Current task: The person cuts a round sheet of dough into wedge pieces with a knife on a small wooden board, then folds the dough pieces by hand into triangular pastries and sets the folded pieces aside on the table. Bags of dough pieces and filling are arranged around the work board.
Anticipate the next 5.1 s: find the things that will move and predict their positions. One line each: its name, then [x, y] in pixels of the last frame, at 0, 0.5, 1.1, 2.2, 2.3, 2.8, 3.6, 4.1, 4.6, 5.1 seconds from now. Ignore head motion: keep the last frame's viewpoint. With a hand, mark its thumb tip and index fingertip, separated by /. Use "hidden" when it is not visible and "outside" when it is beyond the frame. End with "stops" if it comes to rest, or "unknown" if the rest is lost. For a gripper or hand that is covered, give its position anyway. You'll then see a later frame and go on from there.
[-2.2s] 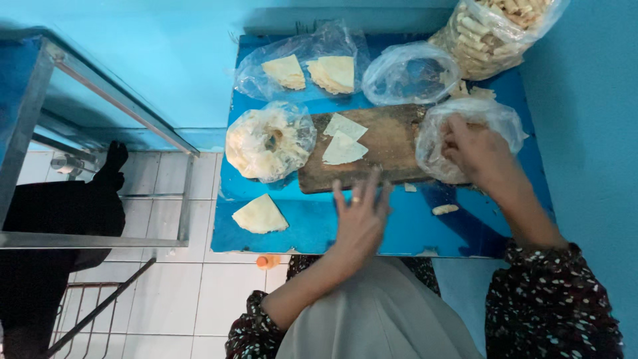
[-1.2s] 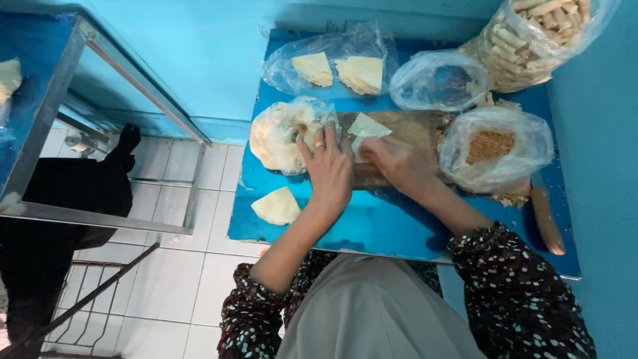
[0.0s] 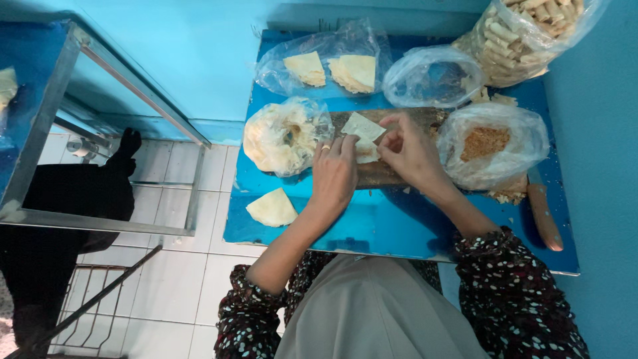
left hand: [349, 155]/[356, 140] [357, 153]/[361, 140] [354, 160]/[349, 156] [355, 157]/[353, 149] [357, 160]/[355, 149] [358, 166]/[357, 160] [354, 163]/[355, 150] [355, 164]/[356, 155] [341, 149]/[345, 135] [343, 153]/[346, 140]
right hand: [380, 150]/[385, 124] [378, 148]/[383, 119] [371, 160]/[369, 129] [369, 155]/[371, 138] [371, 158]/[374, 140] [370, 158]/[374, 141] [367, 162]/[370, 145] [367, 161]/[367, 146] [363, 141]/[364, 132] [365, 160]/[362, 148]

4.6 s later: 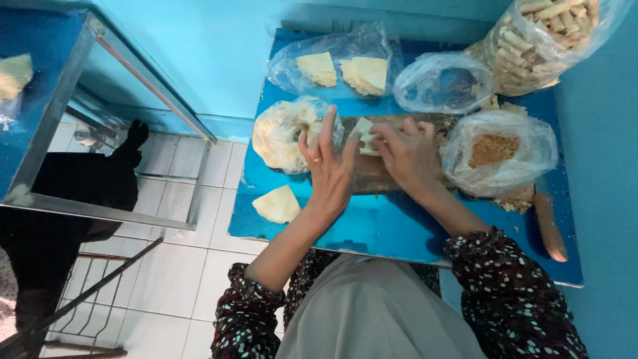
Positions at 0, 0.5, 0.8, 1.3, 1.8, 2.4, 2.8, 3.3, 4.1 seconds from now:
thin dough wedge wrapper: [368, 150] [365, 155] [369, 148] [369, 148] [464, 81] [461, 88] stops
thin dough wedge wrapper: [363, 129] [363, 129] [363, 129] [363, 129] [363, 129] [385, 154] [376, 149] [376, 149] [387, 153]
left hand: [349, 150]/[354, 136] [351, 154]/[354, 141] [358, 157]/[359, 151] [359, 163]/[360, 152] [360, 140]/[356, 136] [374, 165]/[374, 156] [360, 148]/[353, 143] [355, 148]/[350, 143] [363, 150]/[356, 140]
right hand: [371, 143]/[372, 134] [372, 162]/[369, 150] [374, 158]/[373, 150] [373, 162]/[372, 144] [459, 84]/[474, 66] [468, 164]/[477, 144] [476, 156]/[493, 140] [376, 159]/[380, 149] [407, 153]/[413, 136]

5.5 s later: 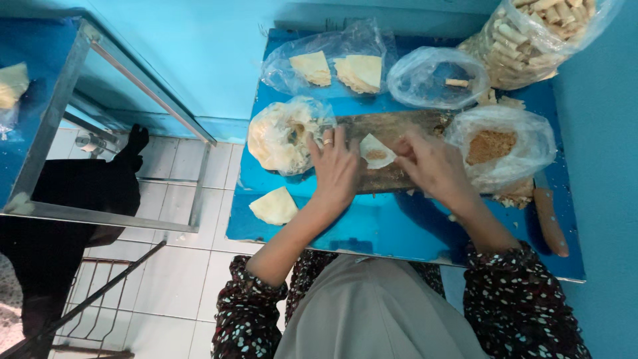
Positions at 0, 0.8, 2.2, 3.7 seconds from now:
left hand: [358, 158]/[354, 141] [356, 159]/[352, 149] [359, 159]/[361, 137] [366, 155]/[370, 143]
right hand: [397, 158]/[403, 146] [397, 160]/[403, 137] [394, 153]/[402, 129] [388, 149]/[395, 127]

